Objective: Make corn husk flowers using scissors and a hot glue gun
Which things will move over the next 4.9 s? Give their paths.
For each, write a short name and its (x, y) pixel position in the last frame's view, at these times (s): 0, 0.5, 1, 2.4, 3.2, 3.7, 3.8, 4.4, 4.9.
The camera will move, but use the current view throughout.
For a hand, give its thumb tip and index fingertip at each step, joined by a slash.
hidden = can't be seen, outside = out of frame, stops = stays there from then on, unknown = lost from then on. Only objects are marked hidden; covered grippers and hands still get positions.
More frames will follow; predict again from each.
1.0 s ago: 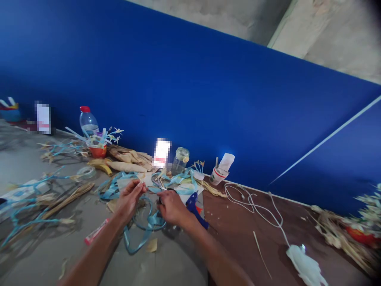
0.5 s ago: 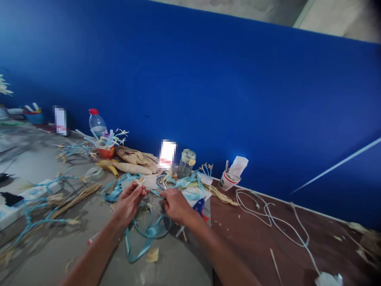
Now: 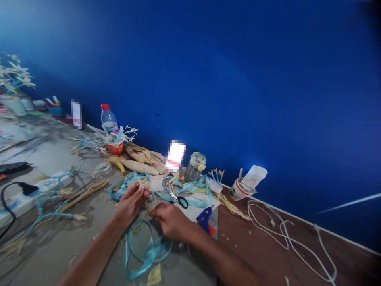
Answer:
small corn husk flower: (143, 185) (147, 189) (147, 187) (150, 188) (149, 186) (159, 208) (155, 200) (143, 183) (152, 188)
left hand: (145, 190)/(142, 190) (145, 191)/(145, 191) (146, 191)/(148, 189) (148, 191)/(151, 189) (148, 191)/(151, 190) (155, 211)/(158, 214) (150, 205)/(153, 206) (144, 187)/(143, 184) (153, 194)/(154, 193)
right hand: (157, 221)/(149, 222) (155, 207)/(154, 207) (177, 193)/(173, 193) (177, 177)/(176, 177) (177, 184)/(176, 180) (167, 181)/(167, 174) (164, 181)/(165, 173) (169, 181)/(171, 176) (169, 188)/(173, 188)

